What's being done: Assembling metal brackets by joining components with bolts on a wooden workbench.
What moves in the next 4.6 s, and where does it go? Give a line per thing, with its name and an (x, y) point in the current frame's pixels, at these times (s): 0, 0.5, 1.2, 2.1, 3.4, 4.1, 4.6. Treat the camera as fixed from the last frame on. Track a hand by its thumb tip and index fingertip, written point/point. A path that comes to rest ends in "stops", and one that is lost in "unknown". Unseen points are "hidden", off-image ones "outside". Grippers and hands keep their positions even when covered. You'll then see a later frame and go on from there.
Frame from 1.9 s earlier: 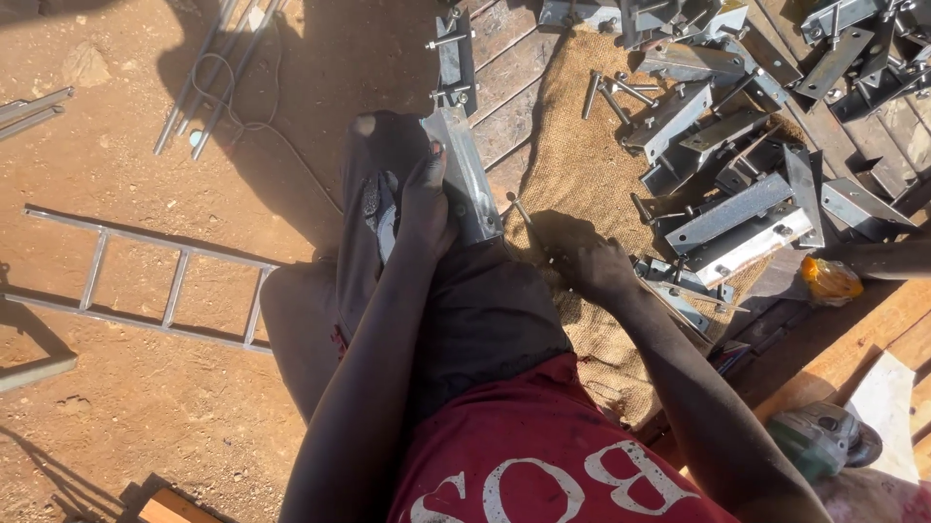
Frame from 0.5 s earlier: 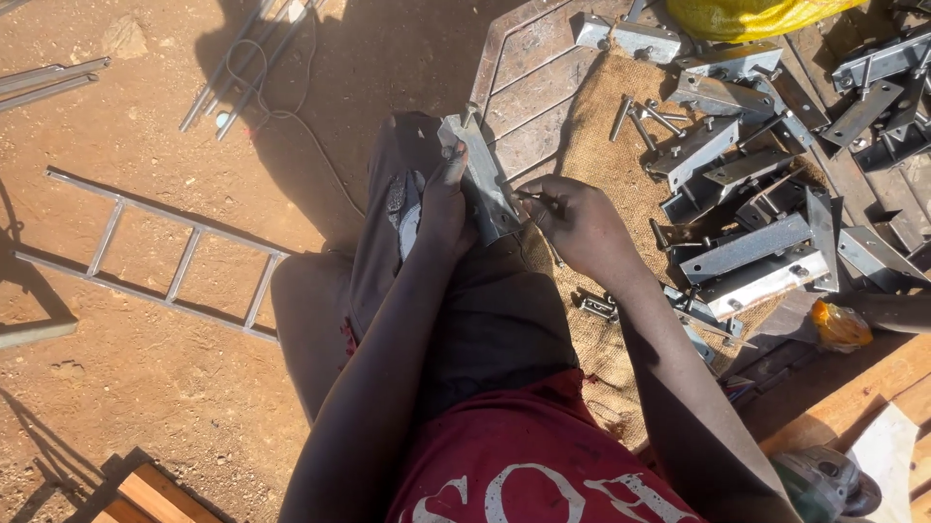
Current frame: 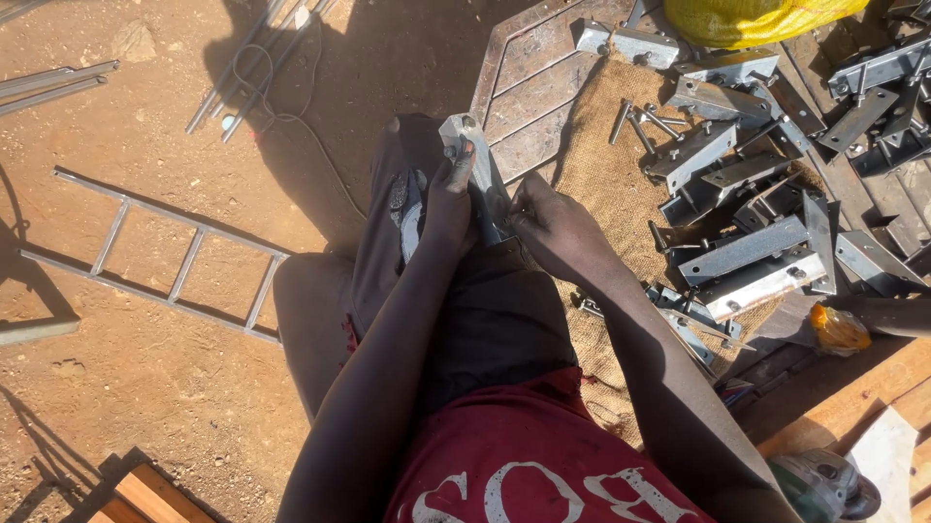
steel angle bracket with bolts: (480, 180) (481, 182) (483, 179) (499, 199) (499, 205) (496, 207) (491, 207)
long steel bolt: hidden hidden (519, 213) (527, 223) (521, 236) (515, 239) (511, 240)
small hex nut: hidden hidden hidden hidden (590, 247) (530, 142) (519, 142)
left hand: (476, 145)/(474, 148) (481, 142)/(474, 144) (464, 133)/(463, 147) (485, 127)/(490, 145) (487, 130)/(515, 162) (489, 131)/(494, 140) (472, 137)/(475, 139)
right hand: (518, 214)/(518, 209) (520, 216)/(513, 213) (503, 225)/(509, 220) (614, 296)/(611, 280) (593, 242)/(606, 237) (530, 134)/(542, 131) (513, 147)/(524, 146)

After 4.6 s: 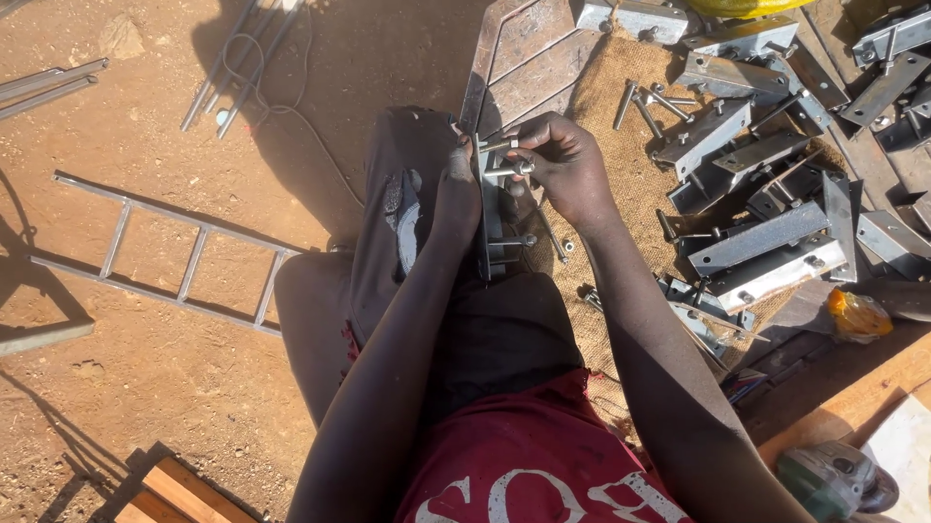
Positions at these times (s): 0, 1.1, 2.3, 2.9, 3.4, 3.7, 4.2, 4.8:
steel angle bracket with bolts: (489, 208) (488, 207) (488, 214) (480, 195) (542, 194) (551, 237) (541, 225) (546, 219)
small hex nut: (514, 142) (509, 140) (506, 145) (487, 136) hidden hidden hidden hidden
left hand: (465, 137)/(469, 135) (468, 145)/(488, 148) (473, 144)/(489, 146) (452, 141)/(498, 161) (537, 163)/(532, 125) (565, 217)/(547, 235) (550, 197)/(542, 209) (559, 213)/(558, 215)
right hand: (508, 148)/(520, 146) (549, 143)/(539, 116) (536, 143)/(543, 100) (518, 253)/(536, 237) (576, 187)/(563, 194) (586, 160)/(573, 169) (569, 266)/(581, 264) (566, 203)/(566, 188)

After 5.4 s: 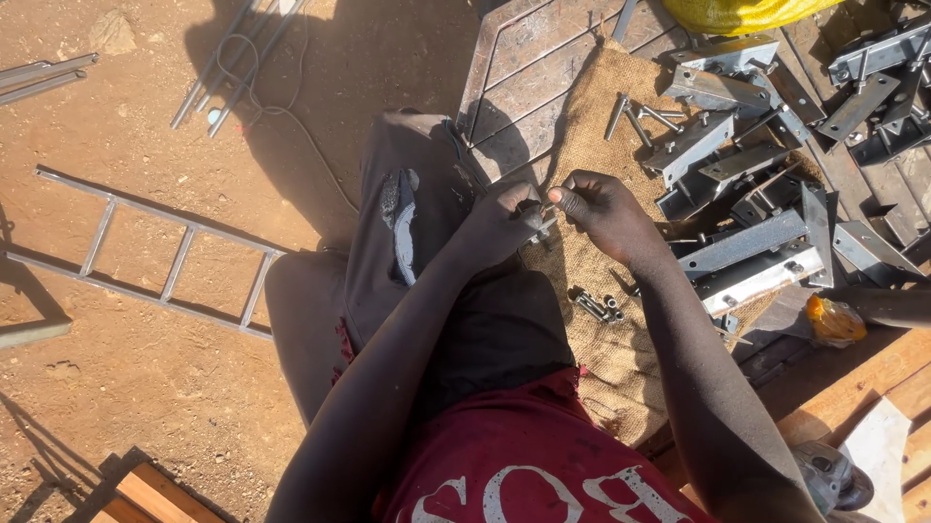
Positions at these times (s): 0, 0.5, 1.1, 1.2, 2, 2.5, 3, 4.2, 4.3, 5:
right hand: (553, 189)/(559, 210) (563, 199)/(552, 192) (571, 167)/(554, 200) (583, 174)/(560, 152) (578, 188)/(569, 157) (580, 184)/(575, 157) (552, 195)/(548, 200) (586, 181)/(575, 161) (580, 194)/(580, 153) (576, 182)/(569, 167)

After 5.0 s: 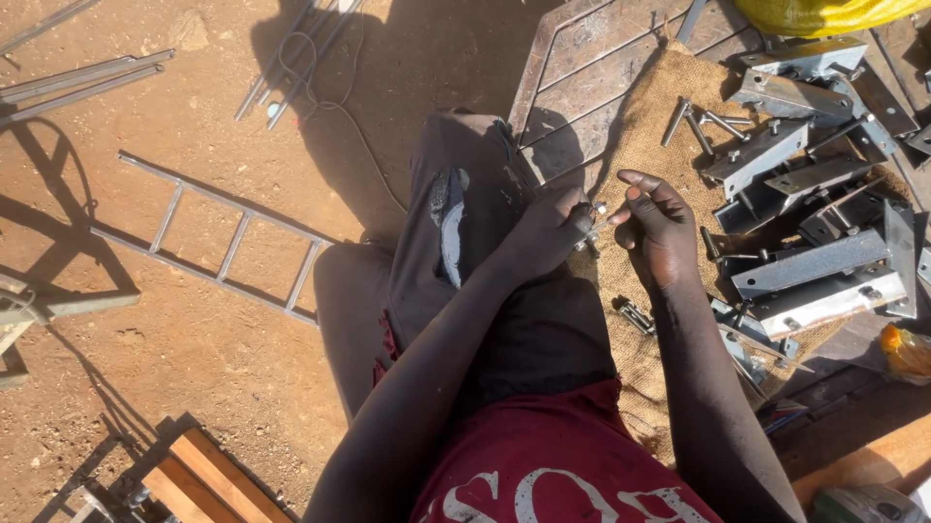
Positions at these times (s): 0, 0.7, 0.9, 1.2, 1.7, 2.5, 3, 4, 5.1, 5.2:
steel angle bracket with bolts: (585, 225) (552, 185) (551, 179) (604, 108) (631, 60) stops
steel angle bracket with bolts: (761, 157) (761, 157) (761, 157) (761, 157) (762, 152) (763, 145) (749, 156) (552, 185) (526, 190) (523, 193)
left hand: (585, 211)/(580, 225) (536, 144)/(544, 137) (523, 145)/(529, 135) (526, 156)/(528, 140) (527, 147)/(537, 151) (526, 145)/(550, 154) (539, 149)/(555, 148) (529, 144)/(526, 146) (518, 130)/(526, 151) (506, 126)/(515, 146)
right hand: (630, 190)/(624, 174) (551, 229)/(576, 181) (549, 219)/(572, 187) (597, 122)/(607, 124) (591, 138)/(616, 90) (773, 153)/(797, 154) (734, 156)/(794, 122) (642, 209)/(648, 197) (622, 272)/(625, 273) (624, 249)/(628, 251)

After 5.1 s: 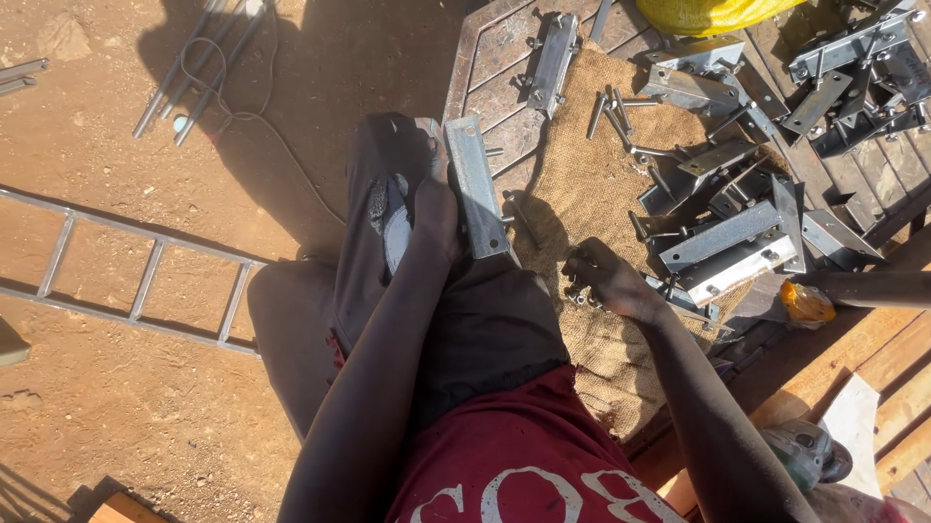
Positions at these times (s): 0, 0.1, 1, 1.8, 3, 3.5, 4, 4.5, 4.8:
steel angle bracket with bolts: (476, 186) (473, 189) (493, 199) (482, 191) (477, 196) (480, 196) (491, 198) (501, 191) (493, 197)
small hex nut: hidden hidden hidden hidden hidden hidden (536, 178) (527, 157) (522, 159)
left hand: (459, 129)/(467, 151) (448, 125)/(456, 145) (485, 140)/(491, 150) (473, 133)/(478, 156) (447, 133)/(466, 149) (445, 137)/(458, 158) (463, 136)/(480, 156) (489, 125)/(513, 157) (484, 137)/(497, 166)
right hand: (567, 260)/(569, 262) (567, 238)/(571, 240) (531, 143)/(531, 136) (534, 170)/(533, 132) (573, 291)/(574, 279) (567, 305)/(566, 290) (535, 186)/(541, 171) (521, 163)/(523, 149) (523, 161)/(524, 158)

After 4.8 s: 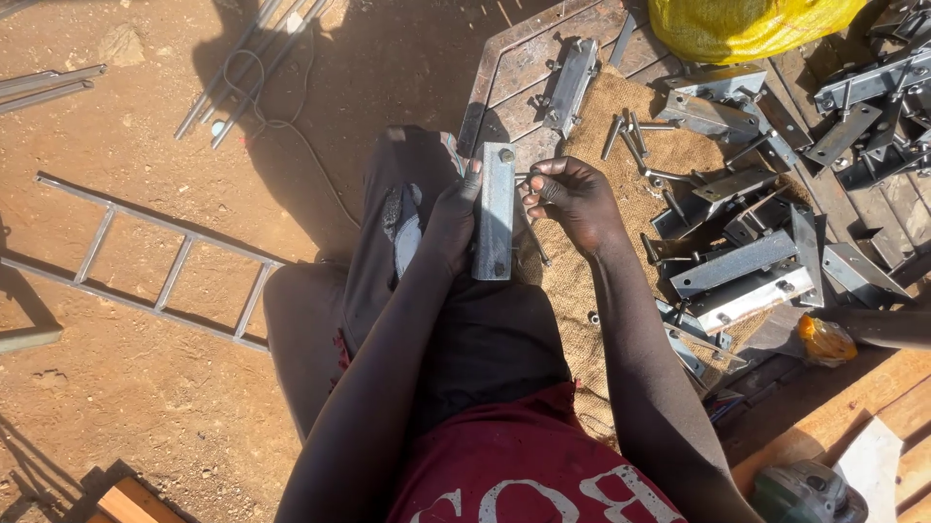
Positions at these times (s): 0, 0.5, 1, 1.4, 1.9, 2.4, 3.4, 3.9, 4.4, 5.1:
steel angle bracket with bolts: (495, 211) (495, 214) (487, 210) (487, 213) (486, 211) (470, 207) (475, 206) (467, 198) (459, 199) (464, 206)
small hex nut: (531, 176) (536, 179) (529, 171) (533, 175) (529, 173) (507, 159) (508, 164) (491, 150) (490, 158) (495, 162)
left hand: (493, 153)/(505, 182) (486, 158)/(496, 185) (472, 162)/(492, 185) (477, 160)/(493, 190) (471, 166)/(492, 188) (452, 172)/(475, 186) (463, 177)/(480, 188) (433, 153)/(474, 175) (425, 162)/(464, 183) (430, 166)/(467, 185)
right hand: (532, 178)/(534, 175) (536, 165)/(537, 188) (549, 166)/(534, 159) (525, 187)/(522, 169) (549, 165)/(530, 147) (541, 171)/(520, 183) (532, 171)/(508, 162) (551, 187)/(539, 186) (533, 219)/(520, 210) (522, 229)/(515, 240)

